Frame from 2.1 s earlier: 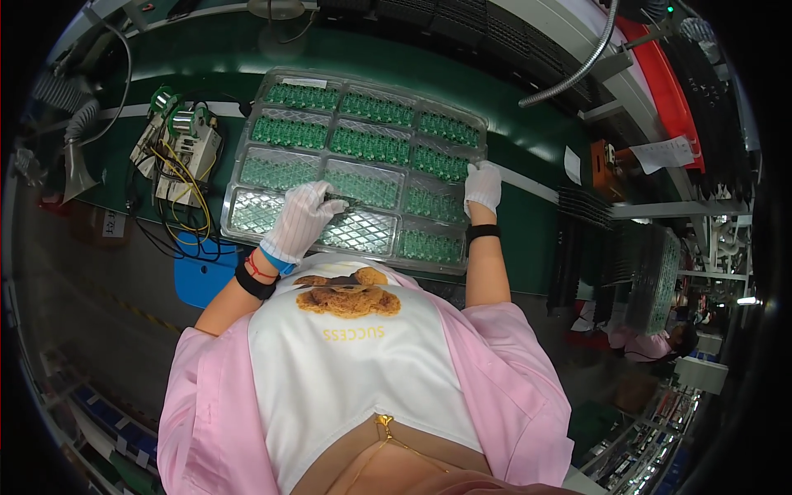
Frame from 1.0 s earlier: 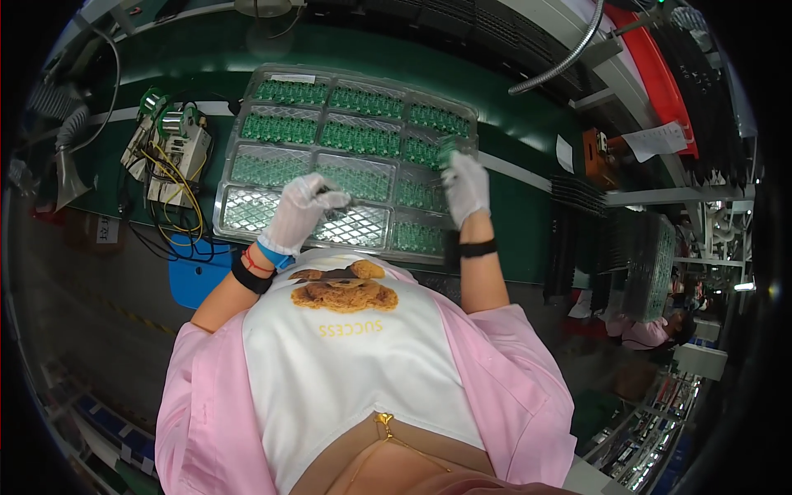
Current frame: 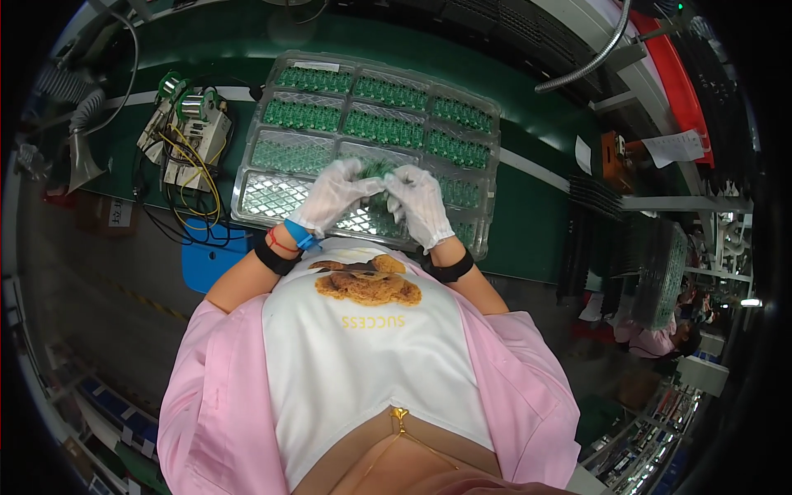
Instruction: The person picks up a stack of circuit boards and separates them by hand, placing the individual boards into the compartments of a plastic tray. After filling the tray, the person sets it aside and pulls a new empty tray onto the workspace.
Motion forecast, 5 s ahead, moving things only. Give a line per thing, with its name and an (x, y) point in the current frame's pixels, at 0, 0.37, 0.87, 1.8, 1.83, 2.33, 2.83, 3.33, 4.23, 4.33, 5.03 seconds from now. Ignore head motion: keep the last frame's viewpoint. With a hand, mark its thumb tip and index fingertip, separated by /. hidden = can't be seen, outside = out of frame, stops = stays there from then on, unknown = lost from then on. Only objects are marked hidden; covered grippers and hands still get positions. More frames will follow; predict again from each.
green circuit board strip: (377, 179) (391, 215) hidden hidden hidden hidden hidden hidden hidden hidden hidden
wide green circuit board panel: hidden hidden hidden hidden hidden hidden hidden hidden (464, 162) (466, 164) (421, 124)
left hand: (378, 183)/(373, 182) (385, 218)/(374, 210) (347, 189)/(337, 194) (316, 166)/(341, 152) (312, 161)/(338, 147) (292, 197)/(321, 162) (337, 223)/(347, 178) (391, 208)/(392, 174) (469, 189)/(475, 170) (474, 193)/(481, 171) (432, 117)/(437, 125)
right hand: (386, 180)/(385, 182) (403, 199)/(401, 202) (442, 171)/(447, 174) (452, 186)/(459, 182) (452, 186)/(460, 181) (589, 209)/(589, 210) (580, 188)/(579, 190) (605, 213)/(599, 213) (487, 179)/(481, 161) (485, 185)/(484, 164) (550, 200)/(539, 200)

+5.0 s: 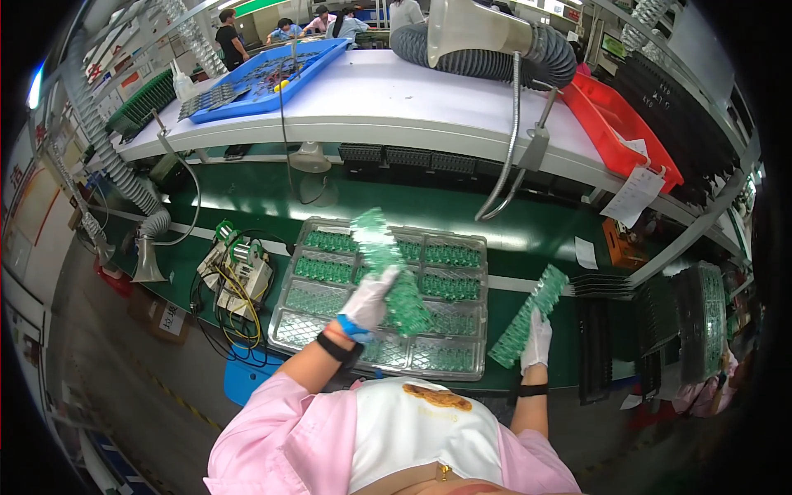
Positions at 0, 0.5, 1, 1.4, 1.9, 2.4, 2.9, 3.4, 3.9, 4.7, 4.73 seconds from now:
wide green circuit board panel: (390, 272) (338, 297) (369, 274) (395, 315) (395, 346) (367, 330) (365, 328) (398, 334) (381, 348) (410, 334) (410, 334)
long green circuit board strip: (528, 316) (516, 342) stops
left hand: (396, 267)/(404, 272) (345, 327)/(351, 299) (376, 279)/(385, 273) (390, 339)/(395, 318) (384, 349)/(382, 344) (366, 318)/(363, 325) (371, 321)/(366, 307) (398, 341)/(398, 335) (380, 342)/(380, 338) (403, 340)/(400, 325) (404, 343)/(402, 327)
right hand: (536, 309)/(529, 313) (522, 336)/(531, 346) (414, 319)/(418, 316) (430, 319)/(438, 320) (402, 354)/(412, 348) (449, 327)/(458, 327) (439, 324)/(450, 311) (401, 338)/(411, 335) (440, 318)/(438, 317) (427, 325)/(434, 318) (424, 328)/(431, 320)

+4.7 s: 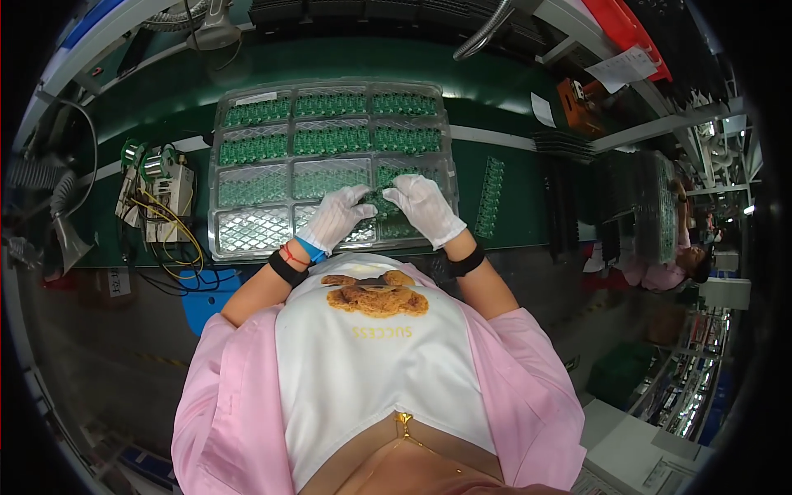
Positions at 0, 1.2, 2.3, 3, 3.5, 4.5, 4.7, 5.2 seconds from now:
wide green circuit board panel: (377, 200) (384, 207) (382, 199) (352, 208) (335, 222) (258, 230) (245, 215) (274, 217)
left hand: (372, 212)/(364, 194) (381, 214)/(375, 201) (376, 209)/(366, 193) (356, 197)/(346, 186) (329, 224)/(318, 200) (258, 239)/(263, 223) (245, 218)/(241, 193) (266, 220)/(266, 191)
right hand: (395, 191)/(401, 181) (393, 208)/(396, 197) (404, 191)/(410, 186) (445, 171)/(449, 170) (413, 185)/(421, 173) (297, 208)/(293, 203) (316, 180)/(322, 173) (287, 199)/(292, 191)

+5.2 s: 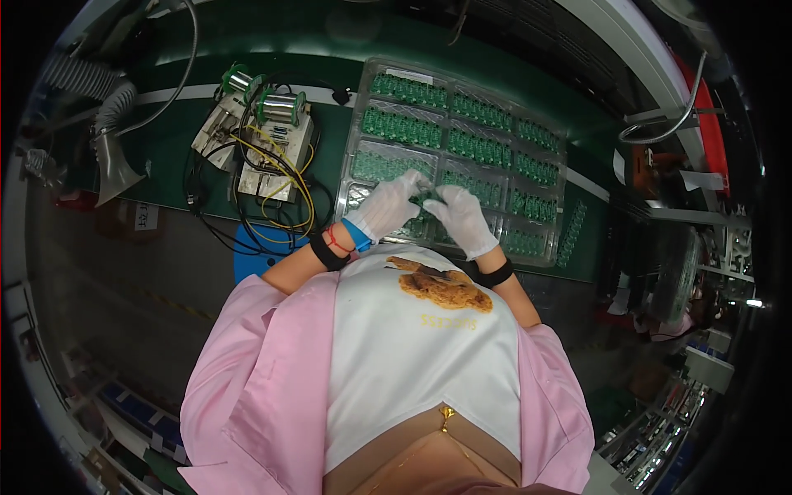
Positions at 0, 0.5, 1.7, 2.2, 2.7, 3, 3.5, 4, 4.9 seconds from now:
wide green circuit board panel: (423, 208) (432, 219) (416, 217) (399, 203) (431, 216) (437, 220) (425, 192) (437, 195) hidden
left hand: (416, 209)/(422, 179) (411, 222)/(428, 222) (420, 212)/(427, 208) (407, 191)/(408, 171) (431, 204)/(426, 205) (439, 204)/(426, 214) (420, 168)/(421, 181) (441, 175)/(436, 182) (402, 168)/(406, 167)
right hand: (442, 195)/(448, 189) (448, 212)/(445, 204) (457, 196)/(453, 196) (464, 187)/(473, 178) (437, 211)/(444, 207) (461, 207)/(456, 216) (476, 183)/(486, 185) (456, 191)/(457, 184) (507, 208)/(511, 205)

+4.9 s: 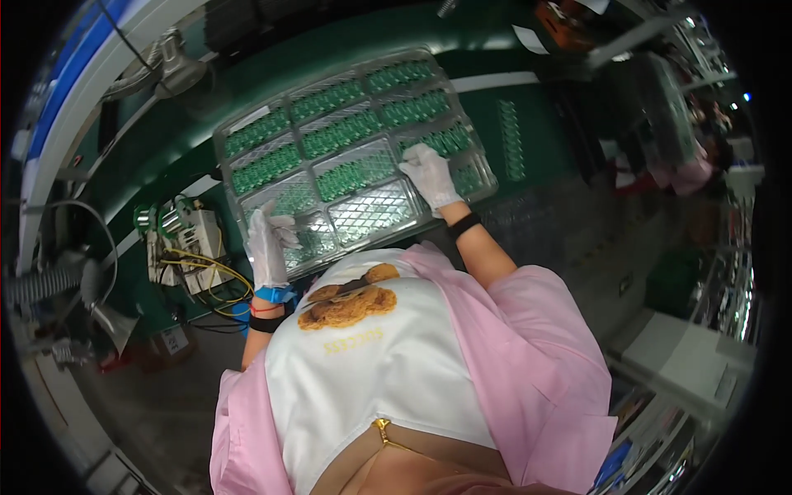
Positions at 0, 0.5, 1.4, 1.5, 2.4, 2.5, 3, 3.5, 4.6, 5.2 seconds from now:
long green circuit board strip: (511, 141) (511, 141) (511, 141) (511, 141) (511, 141) (511, 141) (500, 137) (333, 162) (312, 242) (288, 241)
left hand: (257, 215)/(275, 204) (284, 225)/(299, 214) (280, 230)/(299, 224) (277, 230)/(296, 224) (270, 235)/(286, 231) (265, 238)/(282, 230) (263, 223)/(283, 213) (282, 194)/(297, 172) (315, 252)/(319, 244) (287, 239)/(280, 225)
right hand: (401, 166)/(407, 159) (383, 172)/(386, 166) (398, 199)/(397, 189) (401, 194)/(401, 185) (402, 156)/(410, 138) (444, 145)/(455, 129) (498, 166)/(510, 166) (391, 215)/(404, 192) (354, 173)/(354, 178) (380, 164)/(388, 151)

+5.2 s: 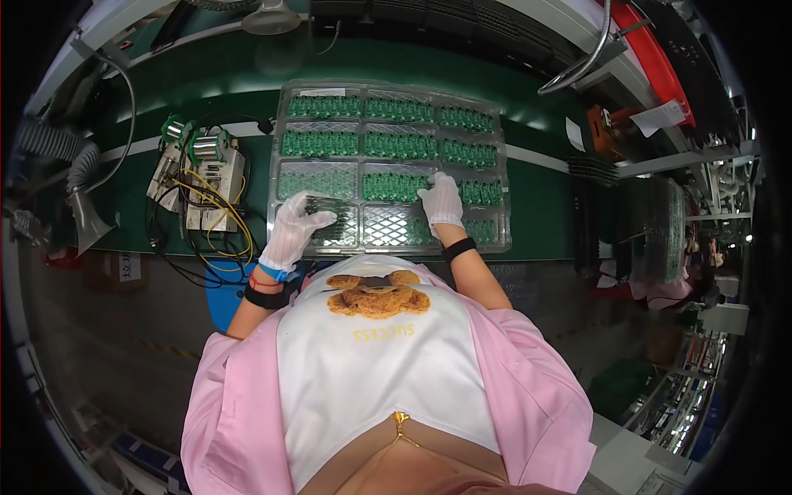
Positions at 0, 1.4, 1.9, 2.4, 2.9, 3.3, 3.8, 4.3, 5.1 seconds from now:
long green circuit board strip: (327, 217) (354, 212) (361, 226) (313, 249) (201, 235) (214, 235) (237, 220) (256, 233) (251, 230)
left hand: (327, 215)/(325, 198) (345, 219)/(343, 204) (359, 225)/(357, 206) (314, 247)/(307, 229) (201, 222)/(210, 225) (215, 228)/(219, 225) (254, 231)/(251, 219) (265, 251)/(270, 242) (257, 234)/(262, 226)
right hand: (425, 189)/(435, 181) (430, 189)/(441, 181) (418, 207)/(420, 194) (326, 240)/(331, 230) (290, 178)/(297, 157) (297, 180)/(304, 164) (250, 211)/(257, 202) (274, 236)/(279, 223) (304, 181)/(307, 177)

